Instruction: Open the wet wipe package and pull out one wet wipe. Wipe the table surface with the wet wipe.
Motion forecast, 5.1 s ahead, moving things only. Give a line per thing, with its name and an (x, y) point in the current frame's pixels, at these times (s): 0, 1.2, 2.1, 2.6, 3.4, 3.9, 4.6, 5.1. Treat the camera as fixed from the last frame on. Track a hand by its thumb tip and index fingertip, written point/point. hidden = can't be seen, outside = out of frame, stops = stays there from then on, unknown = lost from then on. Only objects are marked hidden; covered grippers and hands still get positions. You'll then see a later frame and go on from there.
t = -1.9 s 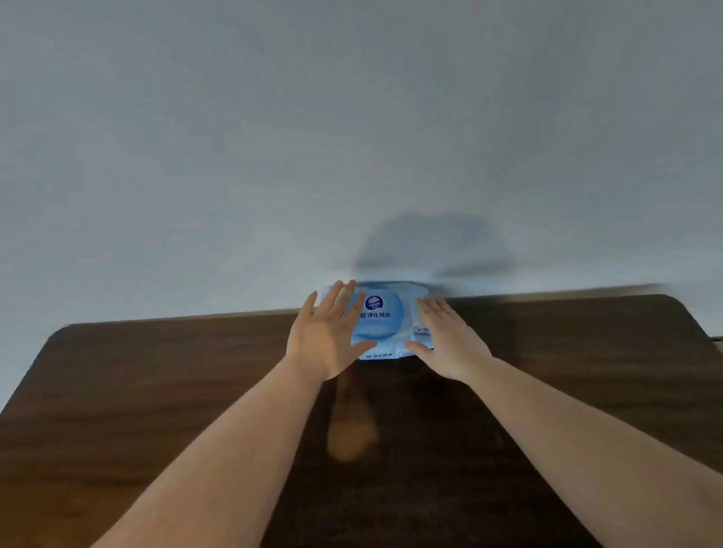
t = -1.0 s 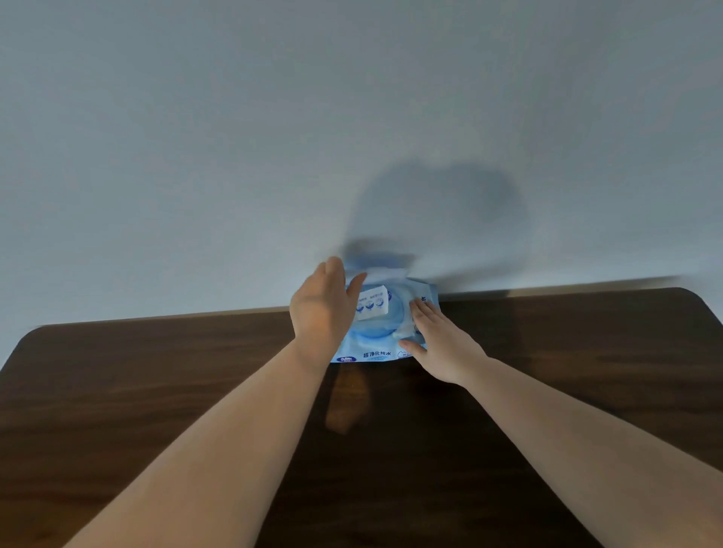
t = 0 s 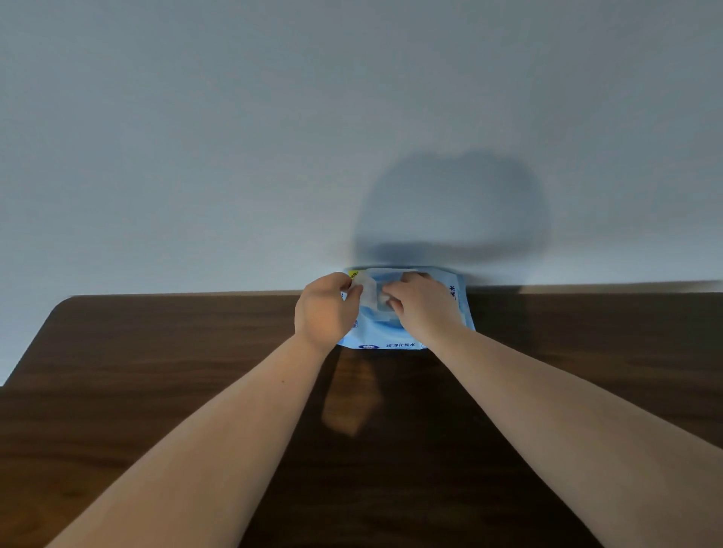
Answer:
white wet wipe: (384, 301) (357, 318) (280, 421) (163, 412) (134, 409) (445, 402) outside (639, 409)
left hand: (353, 285)/(343, 297) (345, 299)/(354, 308) (178, 432)/(158, 385) (92, 533)/(29, 488) (91, 532)/(34, 488) (324, 486)/(301, 420) (598, 479)/(557, 406) (550, 484)/(515, 413)
right hand: (390, 292)/(387, 287) (359, 280)/(371, 292) (266, 416)/(269, 373) (134, 433)/(151, 387) (99, 431)/(124, 382) (418, 410)/(439, 371) outside (613, 410)/(629, 377)

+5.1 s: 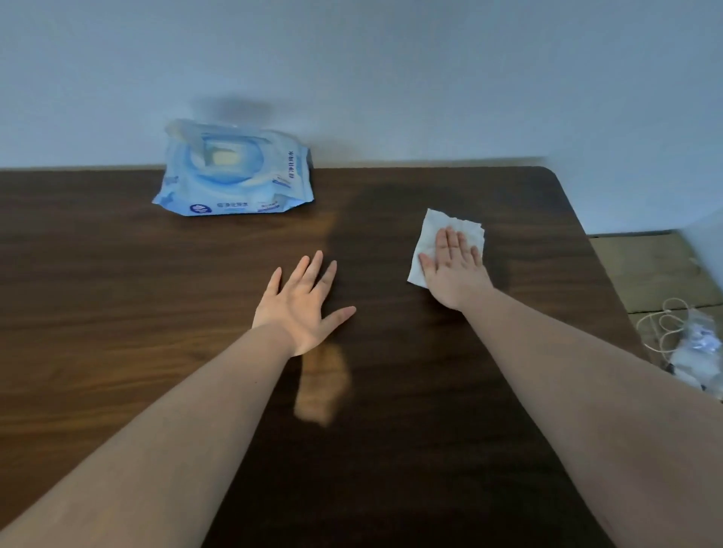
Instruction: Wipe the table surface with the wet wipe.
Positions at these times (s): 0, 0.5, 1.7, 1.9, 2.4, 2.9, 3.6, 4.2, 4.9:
white wet wipe: (446, 251) (134, 270) (46, 283) (180, 265) (450, 251) (557, 278) (452, 326) (113, 344) outside
left hand: (353, 305)/(336, 258) outside outside (53, 369)/(40, 320) (332, 328)/(317, 274) (394, 326)/(374, 269) (299, 347)/(284, 291) outside outside
right hand: (424, 252)/(444, 228) (101, 286)/(122, 246) (6, 302)/(32, 259) (149, 279)/(172, 240) (426, 253)/(449, 231) (530, 276)/(557, 260) (427, 329)/(451, 298) (75, 366)/(100, 315) outside

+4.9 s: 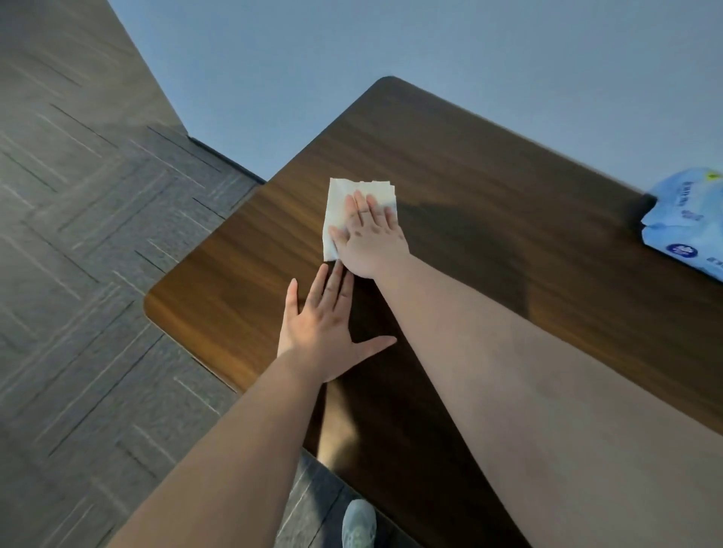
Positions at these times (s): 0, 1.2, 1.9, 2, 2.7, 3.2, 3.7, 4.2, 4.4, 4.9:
white wet wipe: (359, 219) outside outside outside outside (497, 311) (365, 243) (398, 279) (477, 328) outside
left hand: (394, 329)/(350, 262) (714, 498)/(689, 412) outside outside (614, 457)/(585, 369) (408, 383)/(358, 299) (401, 380)/(357, 295) (403, 380)/(358, 298) (409, 381)/(372, 309) (653, 547)/(648, 454)
right hand: (335, 226)/(351, 195) outside outside outside outside (472, 313)/(496, 283) (339, 248)/(357, 216) (375, 287)/(392, 250) (449, 333)/(471, 294) outside

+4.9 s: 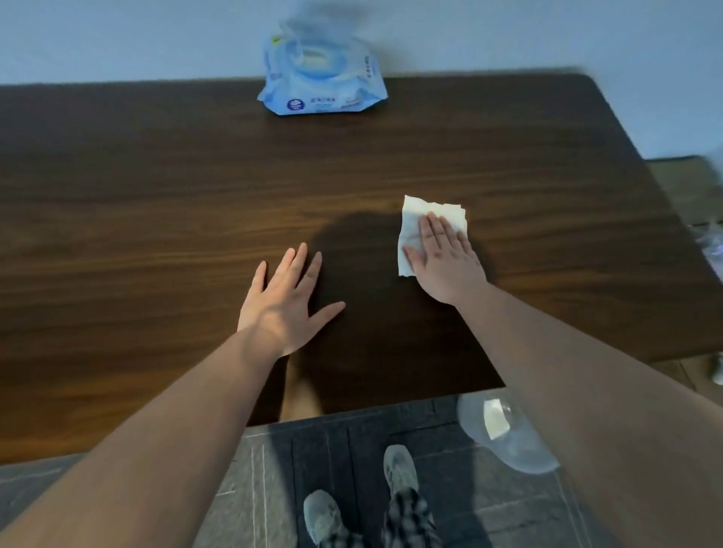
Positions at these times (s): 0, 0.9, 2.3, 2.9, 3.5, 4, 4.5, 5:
white wet wipe: (432, 237) (605, 275) (23, 306) (108, 314) (428, 254) (638, 272) (650, 298) (455, 290)
left hand: (343, 299)/(321, 247) (431, 292)/(410, 245) (68, 398)/outside (69, 403)/(9, 360) (342, 309)/(317, 259) (491, 303)/(472, 249) (490, 300)/(468, 249) (345, 317)/(315, 267)
right hand: (407, 245)/(424, 215) (576, 277)/(603, 258) outside (81, 343)/(87, 294) (402, 265)/(418, 232) (610, 271)/(635, 254) (619, 296)/(646, 280) (429, 296)/(450, 262)

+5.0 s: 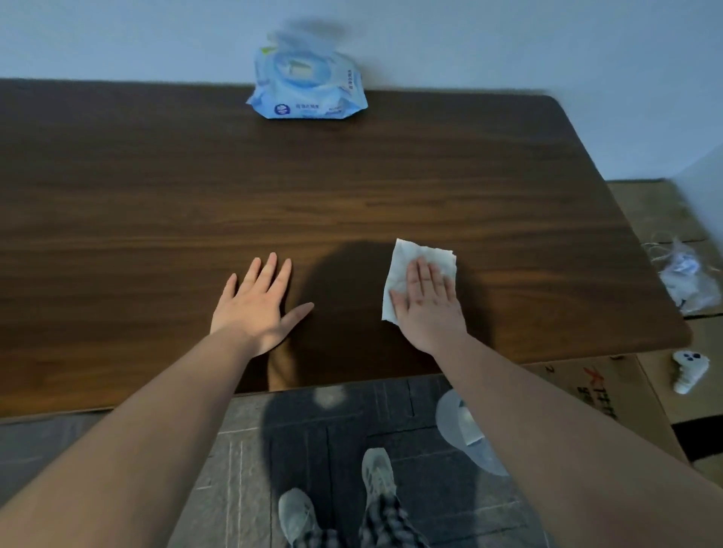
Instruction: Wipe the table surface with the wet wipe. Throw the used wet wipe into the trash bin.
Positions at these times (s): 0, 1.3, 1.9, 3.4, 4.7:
white wet wipe: (419, 282) (16, 337) (229, 306) (668, 330) (533, 396)
left hand: (313, 300)/(289, 255) (48, 397)/outside (160, 347)/(125, 284) (650, 333)/(643, 289) (674, 343)/(670, 302)
right hand: (395, 286)/(416, 257) outside (200, 326)/(211, 279) (667, 329)/(678, 311) (525, 423)/(530, 411)

